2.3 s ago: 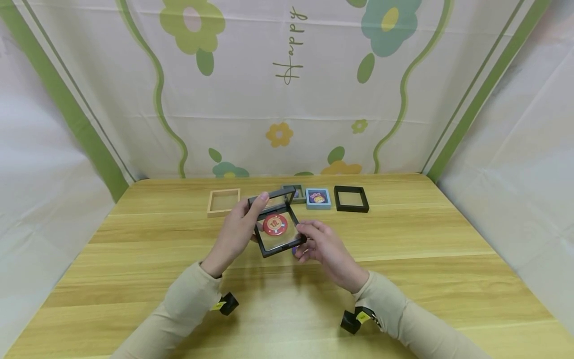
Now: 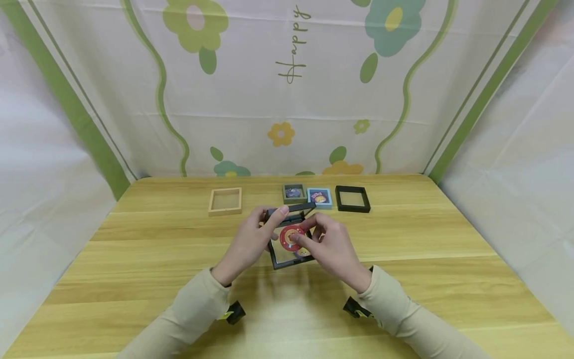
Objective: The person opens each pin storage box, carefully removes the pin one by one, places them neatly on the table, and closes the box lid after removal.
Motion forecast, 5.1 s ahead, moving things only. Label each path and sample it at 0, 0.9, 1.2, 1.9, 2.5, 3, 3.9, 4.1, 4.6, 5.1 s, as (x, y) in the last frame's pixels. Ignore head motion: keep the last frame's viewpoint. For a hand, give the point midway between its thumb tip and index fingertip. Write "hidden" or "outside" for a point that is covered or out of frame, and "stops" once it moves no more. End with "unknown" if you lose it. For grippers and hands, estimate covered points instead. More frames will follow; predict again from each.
black hinged pin box: (291, 241) (286, 237) (280, 231) (278, 227) (277, 225) (277, 226) (279, 228) (278, 228) (274, 223) (260, 207)
round red pin: (292, 238) (298, 232) (305, 224) (323, 222) (344, 238) (348, 245) (345, 249) stops
left hand: (282, 212) (278, 209) (271, 207) (267, 205) (265, 202) (266, 205) (267, 206) (267, 206) (257, 203) (249, 180)
right hand: (296, 237) (296, 232) (305, 221) (323, 218) (344, 236) (347, 242) (348, 247) (348, 247) (347, 241) (348, 240)

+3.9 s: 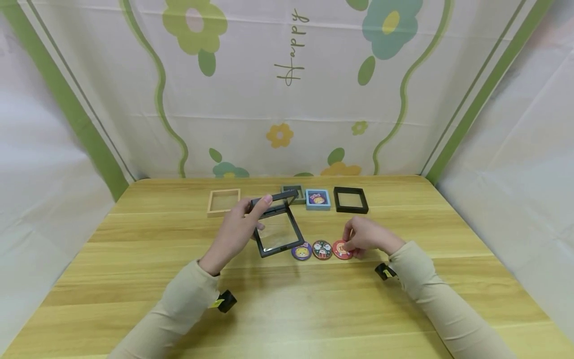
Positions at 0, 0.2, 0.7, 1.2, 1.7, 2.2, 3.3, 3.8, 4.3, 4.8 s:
black hinged pin box: (277, 228) (277, 228) (273, 223) (259, 207) (259, 202) (261, 200) (259, 203) stops
left hand: (265, 206) (266, 206) (256, 204) (247, 181) (252, 177) (254, 175) (251, 181) (247, 180) (248, 182) (248, 186)

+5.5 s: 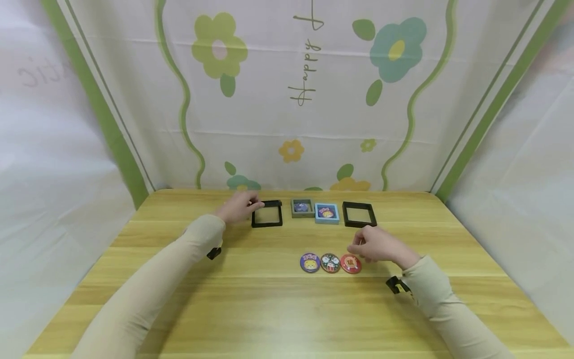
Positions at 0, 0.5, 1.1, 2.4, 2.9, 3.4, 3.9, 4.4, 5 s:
left hand: (261, 207) (262, 214) (264, 225) (263, 226) (264, 217) (265, 237) (264, 249) (255, 247) (250, 249)
right hand: (353, 254) (353, 254) (352, 256) (353, 256) (352, 254) (352, 250) (346, 226) (335, 212) (328, 211)

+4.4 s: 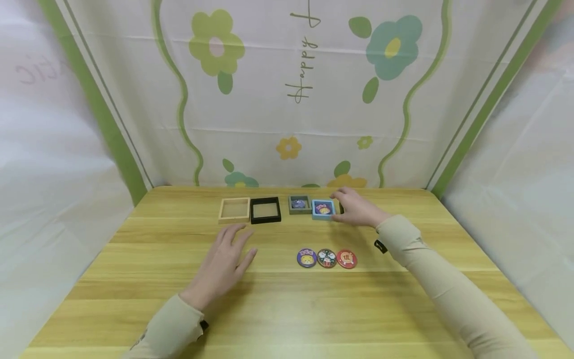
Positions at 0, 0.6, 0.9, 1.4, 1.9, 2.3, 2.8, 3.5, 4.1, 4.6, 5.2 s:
light blue pin box with purple pin: (324, 209) (324, 209) (322, 209) (322, 209) (320, 208) (320, 207) (314, 211) (298, 227) (288, 238) stops
right hand: (331, 208) (325, 208) (324, 207) (324, 209) (323, 208) (322, 208) (316, 213) (299, 230) (290, 241) stops

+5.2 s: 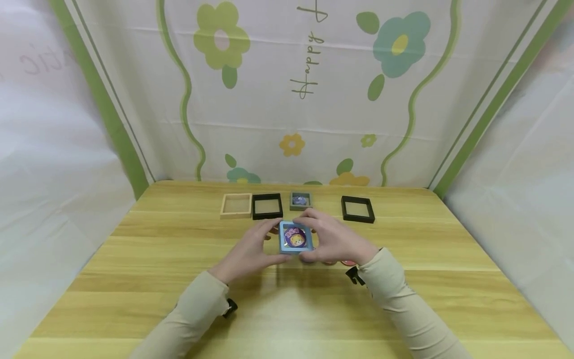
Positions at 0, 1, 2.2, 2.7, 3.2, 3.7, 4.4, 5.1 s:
right hand: (296, 241) (290, 233) (292, 240) (288, 246) (287, 249) (287, 249) (290, 250) (293, 237)

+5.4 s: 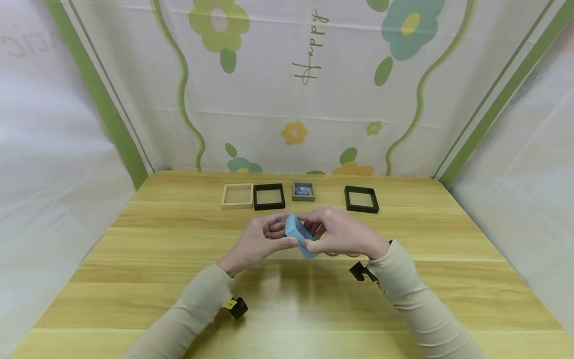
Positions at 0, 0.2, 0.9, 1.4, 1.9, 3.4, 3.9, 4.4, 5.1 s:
left hand: (294, 228) (295, 228) (295, 227) (296, 229) (299, 233) (295, 219) (302, 225) (303, 222) (307, 225)

